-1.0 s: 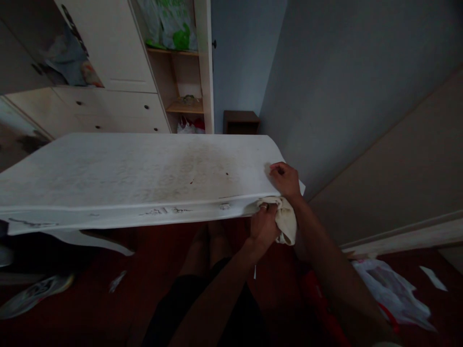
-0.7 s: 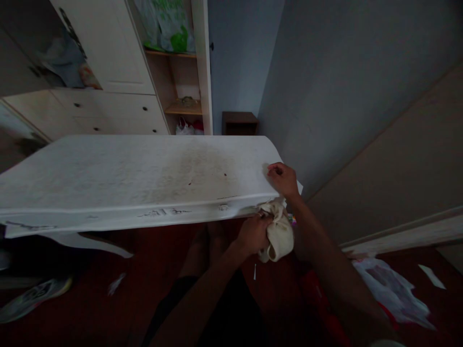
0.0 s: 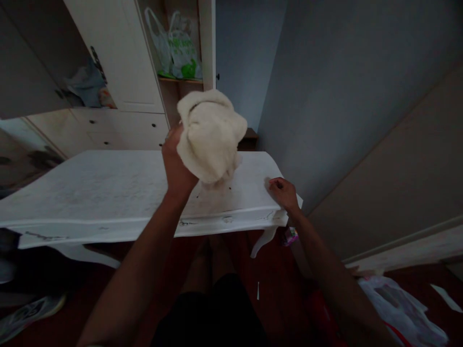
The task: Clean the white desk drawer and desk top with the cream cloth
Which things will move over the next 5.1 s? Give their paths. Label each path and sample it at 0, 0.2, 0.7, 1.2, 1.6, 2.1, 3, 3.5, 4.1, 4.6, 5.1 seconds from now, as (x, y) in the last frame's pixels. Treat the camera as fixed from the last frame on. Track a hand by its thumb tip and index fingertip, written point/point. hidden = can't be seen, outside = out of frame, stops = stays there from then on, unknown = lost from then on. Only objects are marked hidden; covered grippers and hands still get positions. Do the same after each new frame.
cream cloth: (243, 180) (230, 157) (230, 180) (223, 179) (221, 179) (221, 177) (223, 177) (223, 178) (224, 184) (219, 186) (254, 244)
white desk drawer: (227, 221) (227, 221) (227, 221) (227, 221) (228, 220) (230, 224) (237, 265) (235, 273) (235, 268) stops
right hand: (273, 184)/(269, 183) (272, 184)/(269, 183) (269, 184)/(267, 184) (229, 184)/(239, 158) (224, 190)/(225, 166) (226, 187)/(231, 164) (227, 186)/(232, 165) (227, 187)/(233, 166) (212, 172)/(225, 171) (217, 190)/(221, 177) (258, 247)/(253, 230)

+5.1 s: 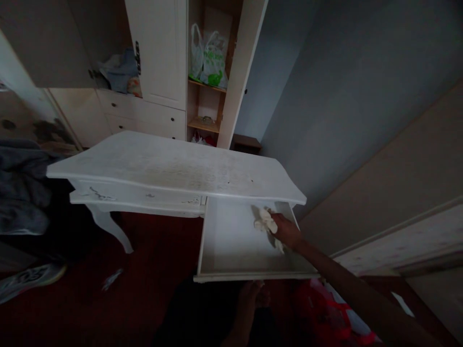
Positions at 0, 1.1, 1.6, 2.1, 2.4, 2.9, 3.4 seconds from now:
cream cloth: (268, 225) (225, 205) (215, 204) (213, 244) (212, 264) (269, 262) (282, 258)
right hand: (271, 228)/(267, 215) (223, 202)/(228, 196) (213, 208)/(213, 200) (214, 255)/(209, 247) (218, 268)/(211, 270) (275, 264)/(259, 266) (283, 256)/(276, 255)

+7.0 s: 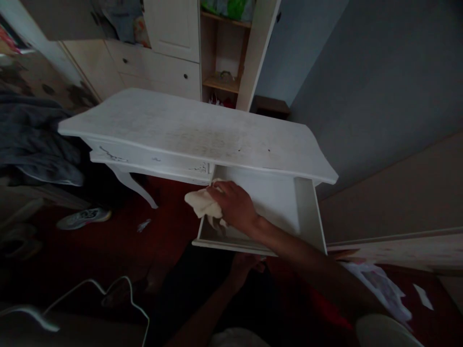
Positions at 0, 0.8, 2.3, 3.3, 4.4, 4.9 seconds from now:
cream cloth: (205, 204) (205, 241) (272, 142) stops
white desk drawer: (264, 214) (264, 217) (255, 216) (265, 194) (259, 179) (259, 178)
left hand: (260, 256)/(263, 259) (257, 249)/(260, 256) (259, 252)/(262, 256) (271, 203)/(272, 213) (259, 174)/(261, 180) (258, 175)/(254, 179)
right hand: (217, 201)/(208, 192) (210, 240)/(201, 240) (315, 135)/(307, 135) (305, 143)/(304, 145) (303, 148)/(303, 144) (302, 148)/(303, 145)

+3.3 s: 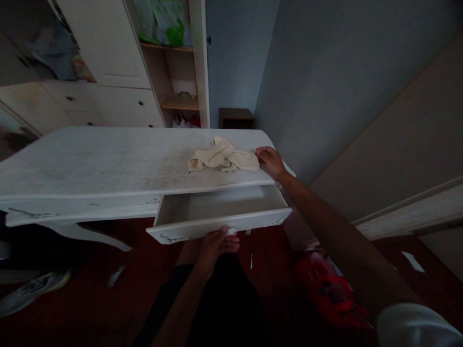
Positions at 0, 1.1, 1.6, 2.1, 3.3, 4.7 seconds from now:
cream cloth: (223, 157) (223, 157) (223, 157) (223, 157) (205, 164) (190, 214)
white desk drawer: (223, 216) (221, 197) stops
left hand: (228, 226)/(236, 235) (221, 192)/(224, 198) (212, 197)/(212, 201) (156, 163)/(157, 162) (150, 162)/(154, 161) (148, 162)/(153, 161)
right hand: (255, 151)/(257, 153) (256, 156)/(256, 152) (255, 156)/(256, 152) (256, 152)/(256, 153) (201, 163)/(204, 154) (197, 214)/(193, 207)

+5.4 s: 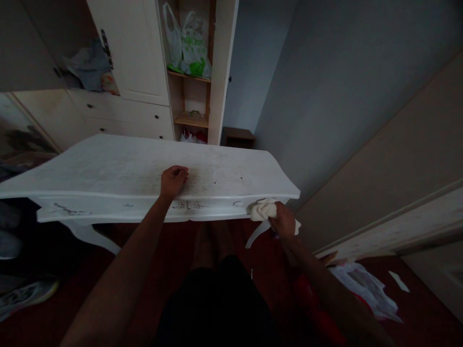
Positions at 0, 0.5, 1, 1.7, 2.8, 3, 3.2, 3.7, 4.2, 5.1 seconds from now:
cream cloth: (223, 216) (232, 213) (225, 214) (252, 216) (197, 225) (204, 231) (226, 186) (208, 178) (215, 177) (215, 177)

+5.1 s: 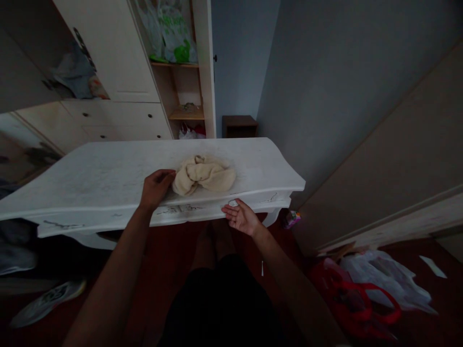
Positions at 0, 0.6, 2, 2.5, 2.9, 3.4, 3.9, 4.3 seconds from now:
cream cloth: (203, 176) (203, 176) (203, 176) (203, 176) (213, 182) (215, 249) (219, 262) (213, 269)
white desk drawer: (233, 204) (232, 208) (242, 251) (240, 251) (241, 252) (244, 252) stops
left hand: (173, 175)/(175, 174) (173, 175)/(174, 173) (167, 176)/(170, 174) (183, 154)/(175, 148) (226, 181)/(213, 167) (216, 254)/(224, 236) (207, 281)/(222, 235) (212, 271)/(232, 244)
right hand: (236, 199)/(228, 206) (235, 210)/(230, 219) (249, 297)/(241, 310) (249, 294)/(238, 305) (244, 298)/(241, 301) (250, 297)/(242, 302) stops

